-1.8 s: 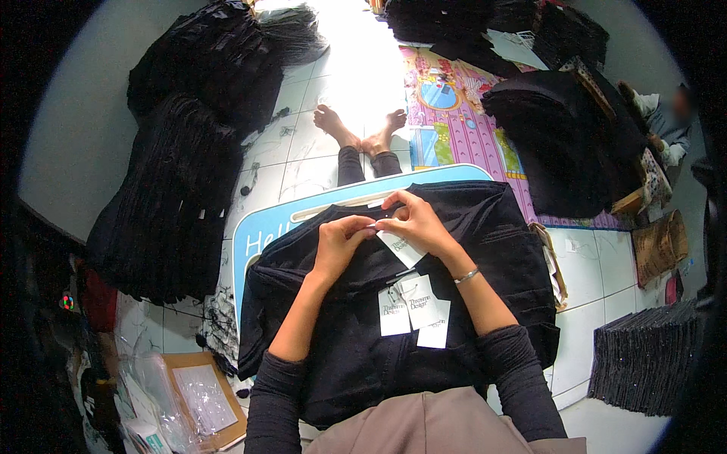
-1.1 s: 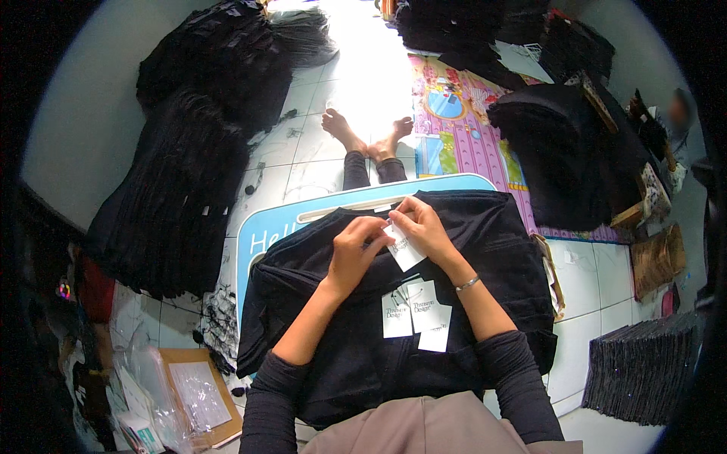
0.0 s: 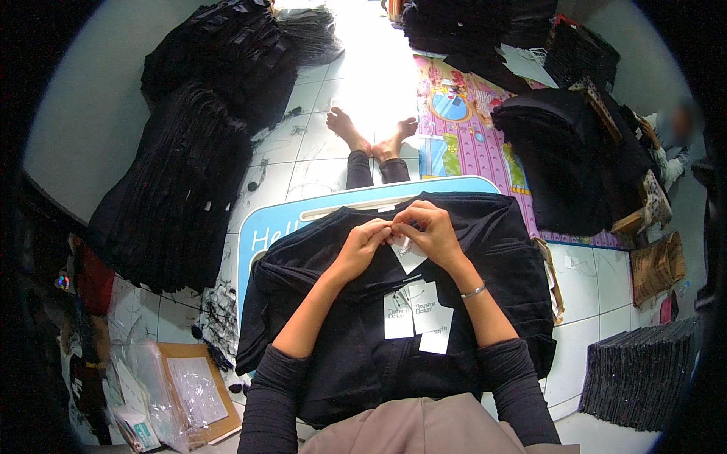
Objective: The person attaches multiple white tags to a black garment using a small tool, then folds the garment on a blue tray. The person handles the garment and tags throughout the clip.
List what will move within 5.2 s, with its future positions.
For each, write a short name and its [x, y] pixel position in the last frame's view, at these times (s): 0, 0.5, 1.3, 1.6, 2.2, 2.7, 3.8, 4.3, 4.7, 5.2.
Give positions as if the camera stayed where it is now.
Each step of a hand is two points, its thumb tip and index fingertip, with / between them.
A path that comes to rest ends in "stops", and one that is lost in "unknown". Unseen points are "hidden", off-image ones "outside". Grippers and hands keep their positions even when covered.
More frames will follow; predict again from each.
white paper hang tag: hidden hidden hidden hidden [469, 323] [396, 226] [398, 234] [400, 237] [399, 237] [394, 235]
left hand: [390, 231]/[399, 231] [387, 226]/[393, 230] [369, 212]/[369, 211] [342, 234]/[332, 253] [420, 274]/[430, 269] [404, 235]/[400, 211] [403, 237]/[399, 211] [404, 242]/[404, 211] [406, 242]/[405, 209] [389, 222]/[392, 223]
right hand: [397, 228]/[397, 223] [394, 231]/[394, 225] [389, 238]/[406, 200] [407, 308]/[419, 258] [476, 312]/[484, 300] [417, 237]/[421, 214] [409, 244]/[412, 233] [411, 239]/[417, 219] [410, 238]/[419, 221] [449, 213]/[452, 212]

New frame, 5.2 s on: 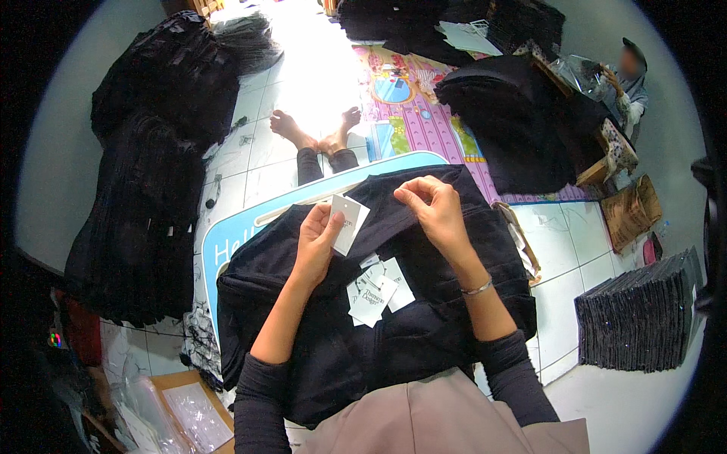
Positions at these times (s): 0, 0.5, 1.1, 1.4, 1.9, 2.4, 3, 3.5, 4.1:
white paper hang tag: [346, 224] [335, 217] [364, 232] [342, 215] [354, 218] [385, 219] [387, 226] stops
left hand: [339, 212]/[342, 212] [328, 209]/[335, 207] [360, 226]/[363, 224] [342, 213]/[339, 194] [345, 218]/[319, 181] [340, 222]/[337, 216] [334, 223]/[334, 215] stops
right hand: [396, 192]/[399, 191] [462, 254]/[468, 252] [394, 156]/[383, 154] [349, 200]/[351, 200] [344, 196]/[350, 194] [357, 201]/[361, 205] [355, 211]/[362, 215] stops

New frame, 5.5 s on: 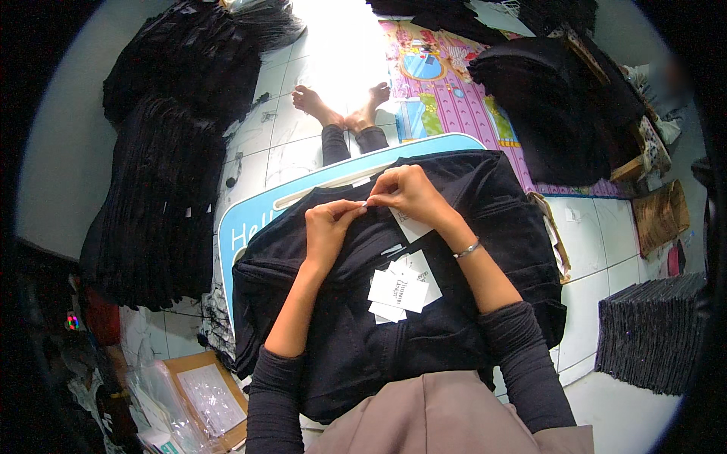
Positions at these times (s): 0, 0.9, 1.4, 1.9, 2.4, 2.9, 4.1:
white paper hang tag: [411, 222] [404, 206] [395, 211] [391, 220] [389, 219] [378, 220] [363, 229]
left hand: [361, 209]/[361, 202] [361, 211]/[358, 195] [360, 208]/[359, 196] [337, 200]/[342, 180] [360, 203]/[360, 183] [371, 203]/[373, 200] [364, 200]/[368, 201]
right hand: [370, 201]/[373, 196] [381, 191]/[382, 189] [366, 197]/[374, 190] [363, 202]/[356, 192] [358, 200]/[364, 199] [376, 171]/[377, 175] [366, 202]/[369, 195]

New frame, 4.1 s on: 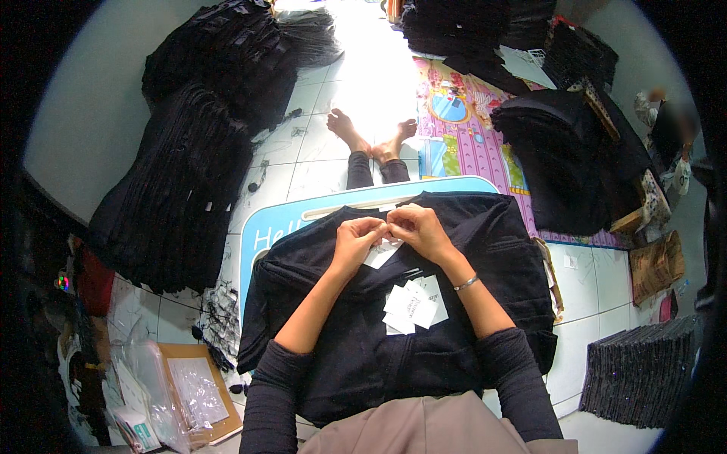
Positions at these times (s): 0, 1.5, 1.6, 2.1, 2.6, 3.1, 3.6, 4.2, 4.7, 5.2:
white paper hang tag: hidden [451, 268] [425, 260] [375, 207] [396, 216] [388, 215] [391, 220] [430, 204] [445, 238] [427, 232]
left hand: [386, 225]/[389, 226] [419, 274]/[433, 256] [412, 260]/[422, 250] [376, 209]/[374, 200] [396, 220]/[406, 212] [390, 221]/[382, 195] [392, 226]/[392, 200] [376, 226]/[375, 208] [382, 230]/[381, 227] [384, 232]/[384, 220]
right hand: [389, 226]/[392, 220] [453, 259]/[455, 253] [431, 244]/[431, 238] [502, 269]/[506, 268] [411, 198]/[410, 202] [406, 194]/[405, 195] [392, 205]/[397, 201] [431, 182]/[428, 184] [408, 223]/[413, 228] [393, 223]/[399, 221]

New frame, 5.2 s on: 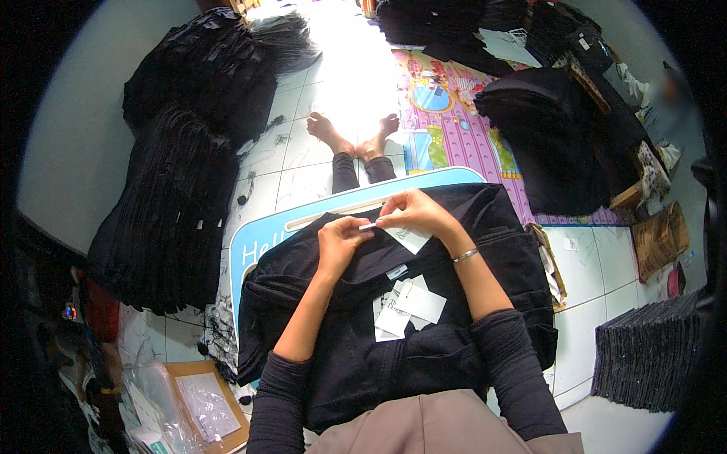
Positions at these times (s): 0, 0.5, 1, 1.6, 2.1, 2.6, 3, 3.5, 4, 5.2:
stack of black shirts: [390, 322] [390, 323] [388, 323] [388, 325] [389, 325] [390, 321] [394, 319] [411, 305] [399, 307] [402, 313]
white paper hang tag: [408, 233] [394, 236] [386, 239] [381, 243] [381, 245] [383, 227] [389, 229] [389, 229] hidden hidden
left hand: [370, 234]/[368, 222] [350, 221]/[351, 219] [378, 226]/[372, 218] [368, 212]/[373, 218] [367, 215]/[374, 214] [344, 216]/[320, 205] [335, 244]/[325, 231] [326, 341]/[335, 326] [334, 256]/[324, 221] [391, 267]/[395, 251]
right hand: [376, 226]/[383, 222] [369, 219]/[364, 207] [374, 208]/[378, 210] [375, 201]/[375, 204] [371, 214]/[374, 215] [384, 195]/[389, 190] [453, 283]/[472, 277] [561, 253]/[562, 255] [482, 277]/[495, 226] [489, 363]/[491, 353]

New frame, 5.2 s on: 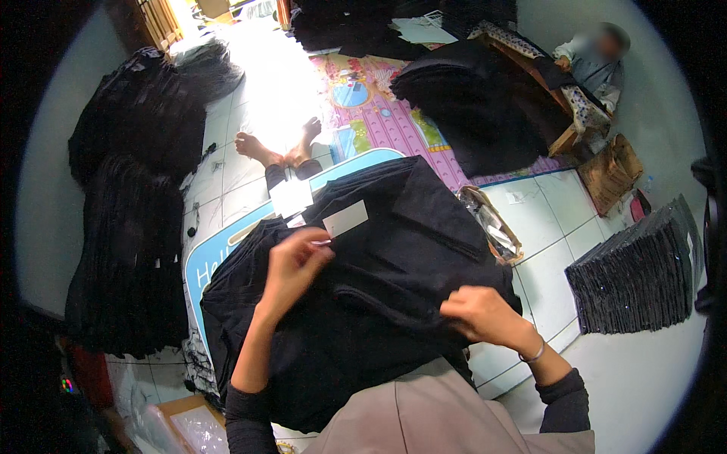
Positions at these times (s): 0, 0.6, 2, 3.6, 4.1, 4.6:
stack of black shirts: [352, 297] [352, 300] [353, 295] [137, 293] [159, 201] [93, 105]
left hand: [328, 254]/[328, 239] [397, 329]/[377, 327] [212, 224]/[212, 214] unknown
right hand: [451, 325]/[450, 315] [430, 264]/[437, 212] [432, 239]/[436, 207] [336, 231]/[334, 196] unknown

